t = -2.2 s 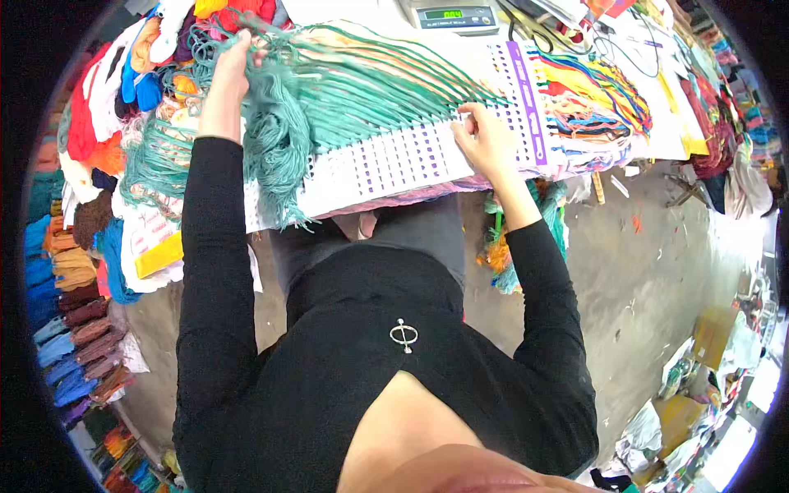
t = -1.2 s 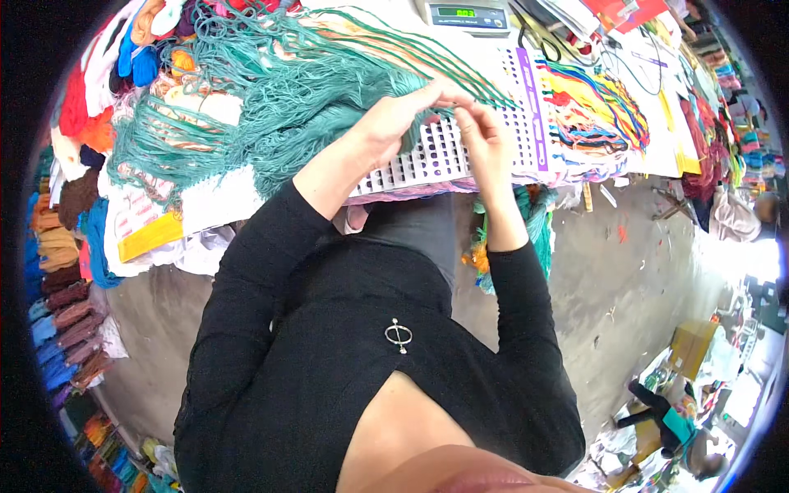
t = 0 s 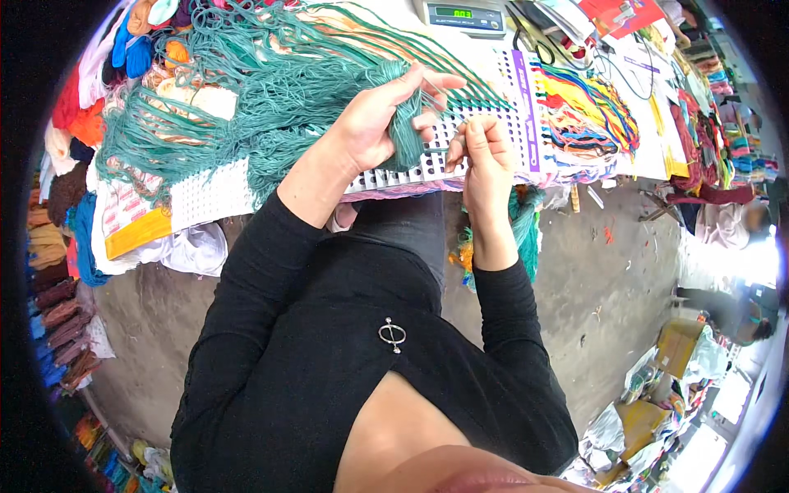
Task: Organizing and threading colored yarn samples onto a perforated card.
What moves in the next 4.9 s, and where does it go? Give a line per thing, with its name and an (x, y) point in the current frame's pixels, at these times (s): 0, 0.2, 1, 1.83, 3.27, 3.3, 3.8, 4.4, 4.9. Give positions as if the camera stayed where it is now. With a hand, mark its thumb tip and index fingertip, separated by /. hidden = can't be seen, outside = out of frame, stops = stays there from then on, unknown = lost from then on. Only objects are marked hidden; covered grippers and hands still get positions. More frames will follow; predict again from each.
thick teal yarn bundle: (323, 101) (324, 100) (220, 120) (341, 100) (347, 109) (344, 100) (315, 78) (331, 87) (330, 98)
thin teal yarn strand: (438, 148) (436, 151) (609, 190) (475, 115) (432, 87) (427, 82) hidden hidden hidden
left hand: (416, 62)/(459, 81) (417, 65)/(459, 87) (152, 94)/(162, 84) (472, 117)/(471, 122) (396, 52)/(402, 57) (369, 34)/(378, 39) (403, 55)/(426, 65) (424, 80)/(451, 95) (427, 68)/(470, 91)
right hand: (477, 123)/(463, 130) (478, 124)/(465, 130) (679, 242)/(672, 243) (482, 113)/(479, 117) (466, 125)/(476, 114) (469, 126)/(478, 115) (466, 126)/(474, 117) (451, 122)/(450, 118) (475, 122)/(464, 126)

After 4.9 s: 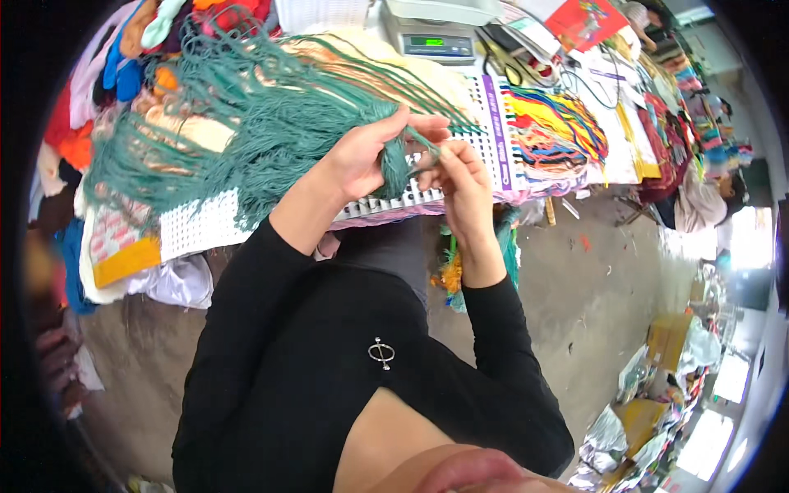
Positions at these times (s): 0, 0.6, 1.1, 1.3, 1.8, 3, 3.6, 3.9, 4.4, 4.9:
thick teal yarn bundle: (314, 133) (305, 133) (308, 133) (307, 131) (298, 131) (306, 140) (320, 131) (355, 144) (340, 140) (318, 124)
thin teal yarn strand: (423, 141) (407, 149) (408, 154) (409, 153) (402, 188) (555, 207) (452, 139) (441, 113) (417, 116) hidden
left hand: (402, 102)/(442, 121) (386, 103)/(426, 117) (385, 104)/(426, 121) (382, 105)/(425, 120) (366, 95)/(407, 112) (422, 118)/(434, 131) (451, 139)/(452, 146) (425, 75)/(431, 81) (357, 72)/(367, 74) (414, 123)/(431, 131)
right hand: (448, 150)/(439, 155) (429, 161)/(421, 165) (432, 163)/(423, 170) (430, 163)/(422, 170) (454, 162)/(442, 173) (500, 143)/(498, 138) (459, 138)/(458, 141) (457, 143)/(459, 144) (447, 152)/(460, 142) (431, 157)/(429, 153)

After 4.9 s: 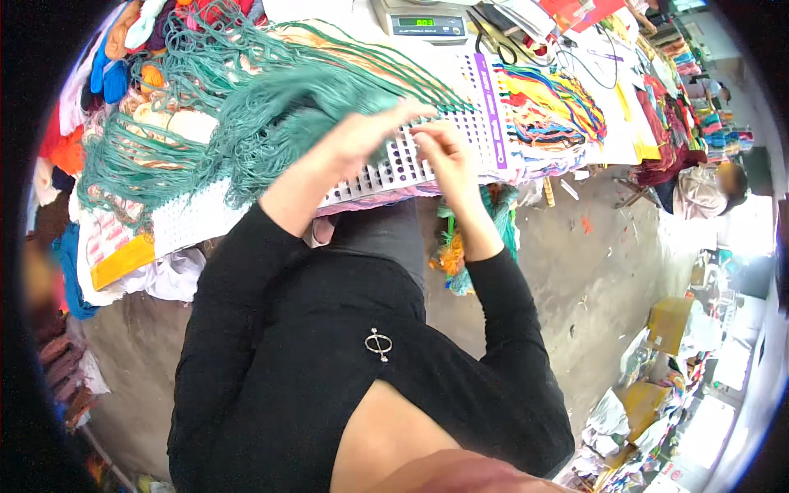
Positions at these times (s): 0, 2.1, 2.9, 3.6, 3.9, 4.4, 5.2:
thick teal yarn bundle: (308, 105) (262, 113) (337, 103) (339, 97) (347, 107) (273, 118) (325, 104)
thin teal yarn strand: hidden (576, 217) (461, 117) (452, 111) (463, 121) (377, 75) hidden
left hand: (406, 100)/(425, 109) (206, 36)/(236, 17) (461, 117)/(460, 122) (444, 99)/(444, 103) (459, 123)/(452, 134) (273, 11)/(277, 19) (408, 78)/(448, 98)
right hand: (425, 136)/(424, 132) (657, 181)/(655, 174) (466, 117)/(464, 121) (459, 124)/(464, 123) (467, 124)/(469, 122) (455, 127)/(463, 122) (458, 129)/(449, 134)

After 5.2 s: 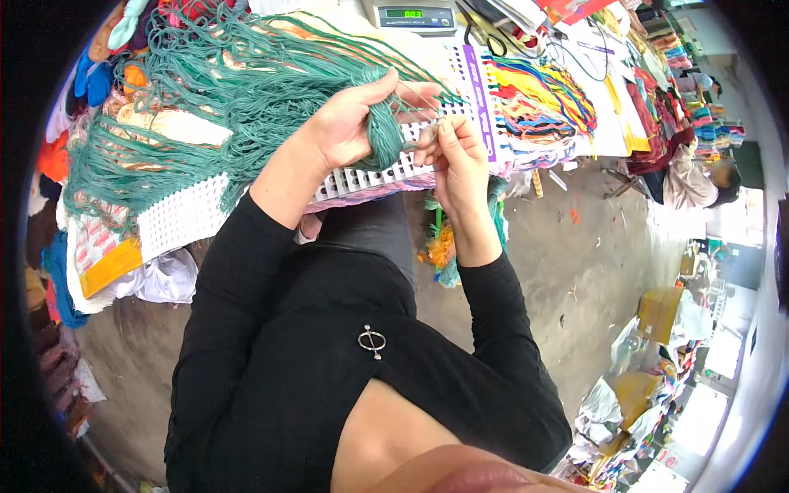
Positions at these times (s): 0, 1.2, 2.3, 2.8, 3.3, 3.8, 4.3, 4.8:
thick teal yarn bundle: (308, 99) (303, 96) (325, 99) (321, 88) (332, 88) (326, 92) (272, 115) (307, 96)
thin teal yarn strand: (417, 143) (406, 148) (458, 110) (457, 109) (446, 104) (448, 104) (384, 67) hidden
left hand: (395, 69)/(437, 90) (390, 70)/(422, 107) (444, 96)/(446, 117) (456, 108)/(456, 113) (440, 97)/(436, 105) (439, 106)/(428, 112) (295, 14)/(303, 22) (403, 67)/(441, 86)
right hand: (447, 122)/(438, 128) (436, 139)/(431, 142) (461, 113)/(459, 116) (461, 108)/(458, 110) (454, 114)/(458, 112) (456, 117)/(461, 113) (452, 117)/(458, 111) (434, 116)/(426, 120)

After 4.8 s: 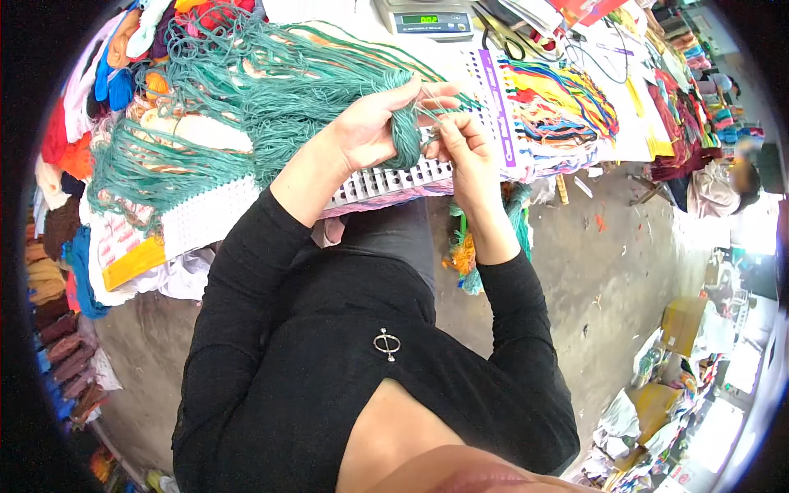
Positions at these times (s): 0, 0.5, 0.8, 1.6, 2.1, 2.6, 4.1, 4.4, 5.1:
thick teal yarn bundle: (323, 105) (325, 101) (311, 127) (351, 105) (350, 100) (361, 87) (337, 95) (341, 100) (337, 91)
thin teal yarn strand: (432, 116) (422, 156) (601, 173) (487, 114) (479, 118) (477, 109) hidden hidden hidden
thin teal yarn strand: hidden hidden hidden hidden hidden hidden (442, 108) (445, 116) (440, 145)
left hand: (415, 75)/(454, 92) (414, 67)/(447, 93) (238, 60)/(238, 79) (479, 100)/(481, 122) (477, 110)/(473, 123) (470, 84)/(467, 90) (430, 74)/(469, 96) (444, 85)/(477, 105) (427, 67)/(458, 90)
right hand: (448, 122)/(440, 126) (446, 138)/(442, 141) (652, 189)/(644, 181) (489, 116)/(487, 118) (487, 115)/(489, 113) (483, 120)/(491, 116) (460, 114)/(445, 122) (445, 123)/(439, 125) (464, 134)/(457, 139)

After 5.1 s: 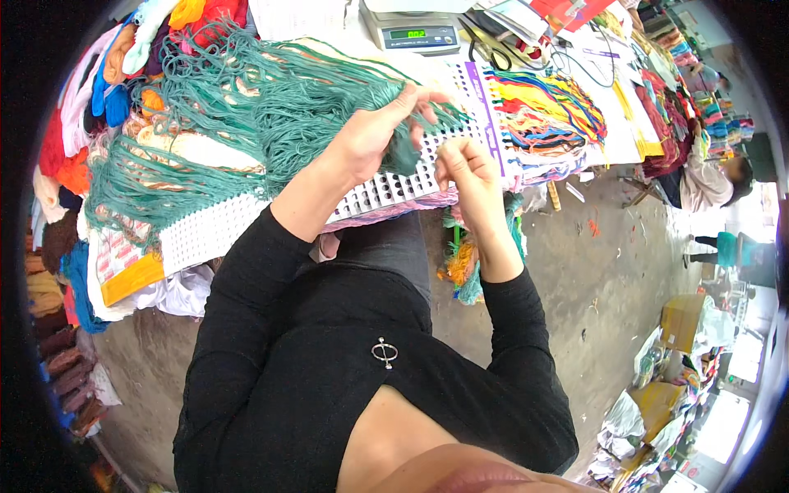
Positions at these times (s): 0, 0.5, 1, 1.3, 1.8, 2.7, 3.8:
thick teal yarn bundle: (327, 111) (251, 143) (348, 113) (351, 111) (396, 141) (275, 131) (242, 183)
thin teal yarn strand: (428, 160) (598, 216) (480, 130) (479, 125) (472, 111) (377, 75) hidden
left hand: (412, 84)/(443, 105) (138, 95)/(148, 84) (468, 108)/(470, 128) (479, 124)/(476, 131) (461, 87)/(462, 95) (230, 21)/(241, 22) (145, 350)/(211, 336)
right hand: (450, 148)/(444, 153) (673, 236)/(667, 231) (486, 131)/(483, 132) (484, 126)/(482, 128) (478, 130)/(482, 129) (474, 131)/(482, 124) (416, 240)/(405, 240)

